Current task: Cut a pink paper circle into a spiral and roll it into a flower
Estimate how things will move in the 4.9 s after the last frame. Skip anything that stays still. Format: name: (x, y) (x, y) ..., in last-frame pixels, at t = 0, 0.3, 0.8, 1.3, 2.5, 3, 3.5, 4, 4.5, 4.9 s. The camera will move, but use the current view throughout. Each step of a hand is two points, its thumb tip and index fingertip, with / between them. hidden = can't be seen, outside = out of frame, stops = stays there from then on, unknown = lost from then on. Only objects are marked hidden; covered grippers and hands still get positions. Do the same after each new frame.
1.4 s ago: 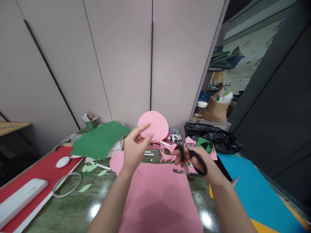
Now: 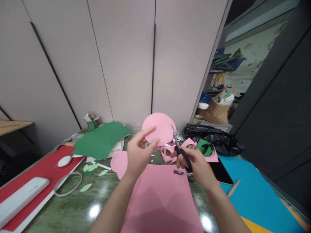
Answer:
left hand: (158, 140)/(154, 127) (157, 139)/(154, 127) (155, 138)/(153, 127) (158, 139)/(158, 130) (156, 138)/(158, 133) (159, 140)/(159, 131) (160, 141)/(160, 132) (158, 140)/(159, 132) (159, 139)/(158, 130) (160, 139)/(157, 129)
right hand: (180, 158)/(176, 164) (179, 157)/(173, 161) (179, 158)/(178, 165) (178, 155)/(180, 165) (178, 154)/(179, 162) (179, 155)/(178, 160) (178, 153)/(178, 159) (178, 153)/(179, 159) (177, 151)/(177, 157) (177, 150)/(177, 158)

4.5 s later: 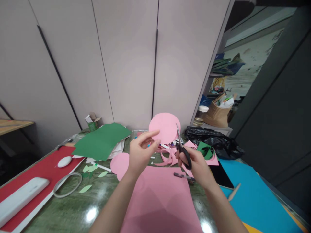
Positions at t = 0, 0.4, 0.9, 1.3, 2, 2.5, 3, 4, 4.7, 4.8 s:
right hand: (178, 153)/(178, 159) (178, 153)/(177, 160) (178, 152)/(177, 159) (178, 152)/(178, 159) (178, 154)/(179, 163) (179, 152)/(180, 161) (179, 156)/(181, 163) (183, 155)/(185, 164) (179, 154)/(181, 164) (179, 153)/(180, 162)

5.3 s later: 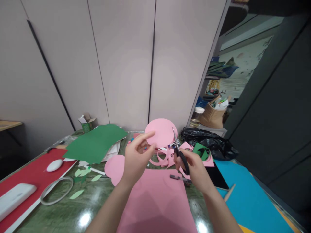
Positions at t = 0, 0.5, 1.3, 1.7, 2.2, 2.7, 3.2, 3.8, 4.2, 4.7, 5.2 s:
right hand: (175, 156)/(177, 166) (177, 160)/(178, 168) (175, 158)/(175, 165) (175, 157)/(179, 167) (180, 161)/(183, 171) (182, 163)/(186, 171) (174, 159)/(174, 165) (175, 159)/(177, 168) (175, 161)/(177, 169) (175, 160)/(177, 169) (175, 158)/(176, 165)

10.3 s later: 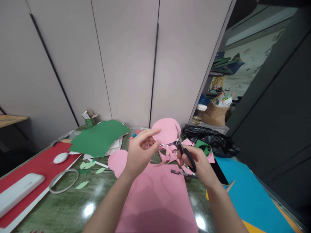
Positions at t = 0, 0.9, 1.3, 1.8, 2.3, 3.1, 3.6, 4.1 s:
pink paper circle: (166, 131) (164, 130) (162, 129) (161, 129) (158, 127) (163, 129) stops
left hand: (159, 141)/(159, 130) (156, 139)/(158, 131) (154, 138)/(156, 132) (155, 138)/(155, 128) (154, 135)/(152, 126) (158, 138)/(157, 128) (157, 138)/(156, 128) (155, 137)/(155, 127)

